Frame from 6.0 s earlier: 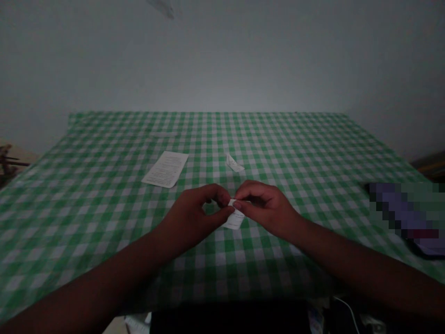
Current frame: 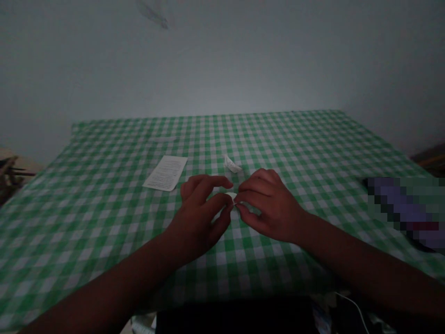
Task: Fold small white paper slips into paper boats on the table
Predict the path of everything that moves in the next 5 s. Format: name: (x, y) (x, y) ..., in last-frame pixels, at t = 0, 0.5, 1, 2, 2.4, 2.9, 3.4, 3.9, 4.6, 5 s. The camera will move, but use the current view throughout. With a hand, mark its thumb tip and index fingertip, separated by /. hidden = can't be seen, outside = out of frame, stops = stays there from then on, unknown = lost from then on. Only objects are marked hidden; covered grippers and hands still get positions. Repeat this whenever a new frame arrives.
small white folded paper slip: (232, 197) (231, 191) (235, 195) (235, 197) (236, 188) (237, 189) (232, 194) (232, 195) (231, 196) (232, 200)
left hand: (227, 206)/(231, 208) (214, 193)/(219, 196) (228, 199)/(229, 199) (231, 203)/(231, 206) (225, 196)/(225, 197) (225, 196)/(226, 198) (228, 198)/(228, 196) (227, 199)/(230, 198) (222, 201)/(224, 196) (222, 198)/(221, 202)
right hand: (240, 207)/(237, 206) (246, 189)/(245, 190) (244, 197)/(240, 199) (242, 200)/(244, 203) (253, 187)/(249, 184) (250, 183)/(249, 185) (237, 197)/(234, 198) (237, 200)/(234, 199) (241, 197)/(239, 198) (240, 197)/(236, 197)

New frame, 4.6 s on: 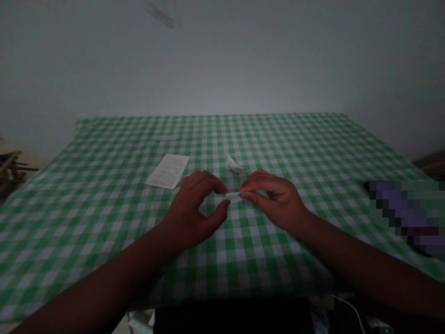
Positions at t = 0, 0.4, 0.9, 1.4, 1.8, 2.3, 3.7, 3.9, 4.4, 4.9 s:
small white folded paper slip: (232, 196) (234, 200) (231, 212) (231, 213) (230, 212) (230, 212) (229, 212) (230, 210) (230, 204) (230, 203)
left hand: (224, 200)/(226, 195) (224, 198)/(223, 201) (220, 203)/(220, 205) (222, 208)/(230, 206) (231, 219)/(230, 207) (226, 220)/(232, 207) (214, 221)/(225, 213) (215, 215)/(224, 213) (222, 212)/(226, 207) (225, 215)/(224, 208)
right hand: (243, 196)/(241, 198) (242, 196)/(238, 197) (236, 202)/(231, 194) (235, 206)/(234, 206) (242, 219)/(233, 207) (243, 214)/(234, 208) (250, 216)/(247, 216) (242, 215)/(242, 213) (239, 209)/(236, 204) (241, 206)/(237, 202)

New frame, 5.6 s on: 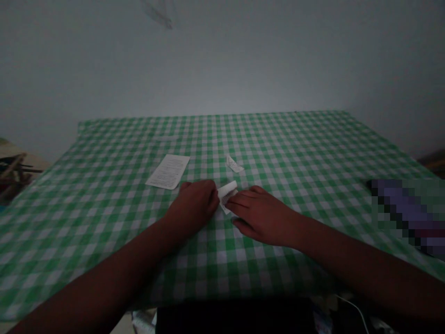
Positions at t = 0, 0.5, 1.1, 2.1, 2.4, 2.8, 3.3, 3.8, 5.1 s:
left hand: (216, 194)/(214, 198) (215, 200)/(224, 199) (215, 207)/(227, 204) (226, 209)/(230, 204) (228, 212)/(232, 205) (233, 209)/(230, 204) (227, 202)/(224, 198) (223, 202)/(221, 195) (221, 202)/(222, 192)
right hand: (234, 223)/(225, 209) (237, 220)/(231, 211) (241, 210)/(236, 205) (235, 203)/(232, 203) (234, 199)/(232, 199) (234, 200)/(234, 201) (236, 208)/(228, 204) (236, 213)/(225, 202) (235, 212)/(223, 200)

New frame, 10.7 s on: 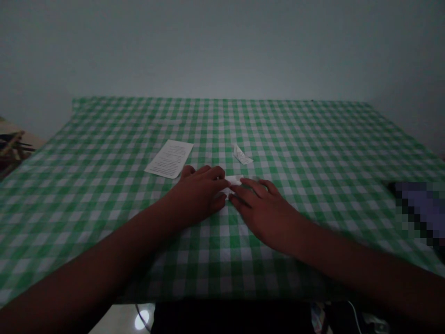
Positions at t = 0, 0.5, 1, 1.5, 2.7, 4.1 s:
right hand: (244, 210)/(230, 198) (247, 206)/(232, 197) (245, 205)/(230, 192) (245, 205)/(231, 191) (252, 191)/(240, 185) (249, 188)/(244, 185)

